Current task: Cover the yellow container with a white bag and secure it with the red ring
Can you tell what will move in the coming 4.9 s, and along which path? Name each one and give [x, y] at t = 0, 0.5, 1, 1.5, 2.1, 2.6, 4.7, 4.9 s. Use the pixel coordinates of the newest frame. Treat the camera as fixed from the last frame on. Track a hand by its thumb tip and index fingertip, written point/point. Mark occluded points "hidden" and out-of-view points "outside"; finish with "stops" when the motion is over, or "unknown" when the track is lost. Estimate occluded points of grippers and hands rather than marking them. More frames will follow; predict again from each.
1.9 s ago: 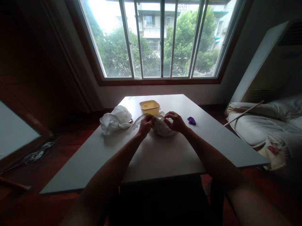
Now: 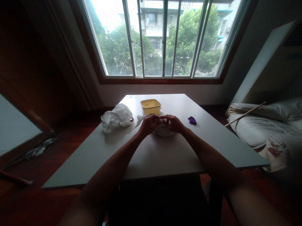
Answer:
white plastic bag: [162, 127] [167, 123] [165, 129] [164, 132] [168, 137] [164, 124] [172, 124] [173, 125]
left hand: [160, 122]/[160, 119] [151, 117]/[153, 119] [158, 125]/[163, 120] [156, 121]/[156, 122] [163, 124]/[159, 124] [150, 118]/[149, 119] [151, 116]/[146, 107] [152, 115]/[148, 110]
right hand: [164, 122]/[160, 119] [170, 115]/[170, 117] [169, 117]/[166, 119] [171, 118]/[168, 116] [163, 124]/[162, 125] [175, 114]/[174, 115] [174, 117]/[174, 119] [172, 117]/[178, 122]

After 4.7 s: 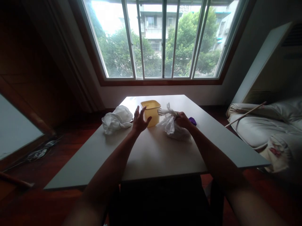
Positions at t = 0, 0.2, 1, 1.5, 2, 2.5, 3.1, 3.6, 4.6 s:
yellow plastic container: [151, 113] [150, 113] [154, 115] [155, 122] [154, 124] [156, 123] stops
white plastic bag: [172, 125] [173, 125] [176, 96] [149, 102] [148, 106] [149, 106] [151, 106] [158, 112] [158, 120]
left hand: [151, 117]/[146, 108] [152, 116]/[148, 112] [158, 120]/[154, 119] [157, 118]/[151, 113] [160, 121]/[152, 116] [158, 121]/[153, 116] [153, 112]/[151, 109] [142, 110]/[142, 112] [153, 113]/[155, 111]
right hand: [173, 118]/[174, 120] [172, 118]/[178, 123] [177, 94]/[179, 91] [151, 115]/[152, 110] [154, 117]/[155, 113] unknown

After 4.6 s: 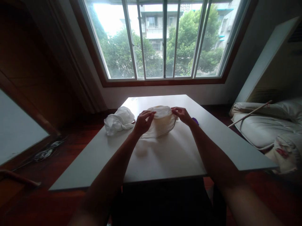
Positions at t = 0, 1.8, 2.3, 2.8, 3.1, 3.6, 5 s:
yellow plastic container: [162, 124] [160, 121] [132, 103] [159, 118] [159, 121] [161, 125] [161, 125]
white plastic bag: [159, 121] [159, 129] [143, 110] [161, 127] [159, 129] [161, 132] [161, 132]
red ring: hidden [133, 123] [133, 123] [133, 123] [133, 123] [134, 123] [160, 108]
left hand: [154, 115]/[157, 112] [157, 133]/[152, 114] [130, 110]/[133, 108] unknown
right hand: [172, 110]/[172, 113] [163, 129]/[161, 124] [168, 112]/[167, 112] [171, 110]/[167, 114] [169, 113]/[169, 114] [174, 109]/[172, 113] [167, 112]/[168, 110]

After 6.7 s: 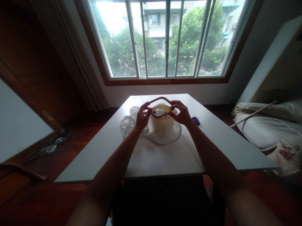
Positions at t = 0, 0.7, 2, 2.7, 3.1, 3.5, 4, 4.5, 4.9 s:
red ring: [159, 107] [161, 108] [161, 110] [163, 112] [165, 109] [160, 99] [161, 106] [163, 109] [165, 111]
left hand: [151, 109]/[149, 103] [152, 112]/[154, 111] [150, 108]/[152, 108] [152, 110]/[154, 108] [154, 110]/[156, 106] [163, 115]/[165, 107] [151, 108]/[154, 109] [159, 116]/[157, 114] [162, 120]/[157, 112]
right hand: [168, 113]/[170, 110] [171, 110]/[168, 108] [169, 109]/[168, 110] [176, 111]/[170, 110] [178, 107]/[174, 108] [168, 111]/[163, 109] [169, 110]/[167, 109] [168, 111]/[166, 109] [173, 105]/[169, 108]

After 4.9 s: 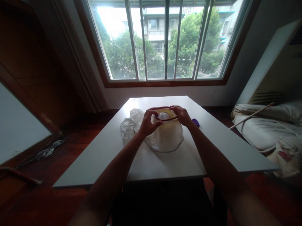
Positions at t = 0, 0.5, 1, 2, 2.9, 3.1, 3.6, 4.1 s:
yellow plastic container: [166, 128] [166, 128] [166, 128] [154, 118] [140, 107] stops
white plastic bag: [166, 136] [166, 136] [166, 136] [153, 126] [142, 111] stops
crumpled white plastic bag: [130, 126] [130, 126] [130, 126] hidden [123, 117] stops
red ring: [165, 114] [165, 115] [165, 116] [154, 109] [140, 101] stops
small purple wrapper: [196, 122] [196, 122] [196, 122] [196, 122] [196, 122] [193, 120] [142, 124] [139, 121]
right hand: [173, 108]/[169, 110] [173, 108]/[170, 111] [172, 114]/[167, 111] [157, 119]/[162, 106] [154, 115]/[158, 109] [184, 124]/[191, 121] [140, 134]/[142, 126] [147, 131]/[146, 126]

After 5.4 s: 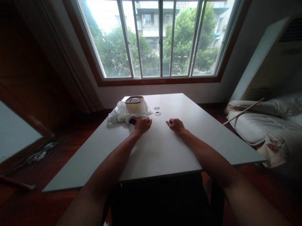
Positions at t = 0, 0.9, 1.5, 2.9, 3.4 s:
yellow plastic container: [135, 105] [145, 108] [159, 112] [157, 115] [158, 115]
white plastic bag: [137, 109] [149, 114] [152, 116] [153, 119] [153, 119]
red ring: [134, 100] [144, 101] [160, 111] [158, 114] [159, 113]
left hand: [151, 119]/[149, 122] [145, 107]/[145, 106] [158, 123]/[159, 123] [154, 127]/[148, 108] [155, 126]/[148, 108]
right hand: [167, 122]/[170, 125] [168, 117]/[169, 121] [168, 110]/[168, 109] [165, 113]/[165, 113] [167, 111]/[167, 111]

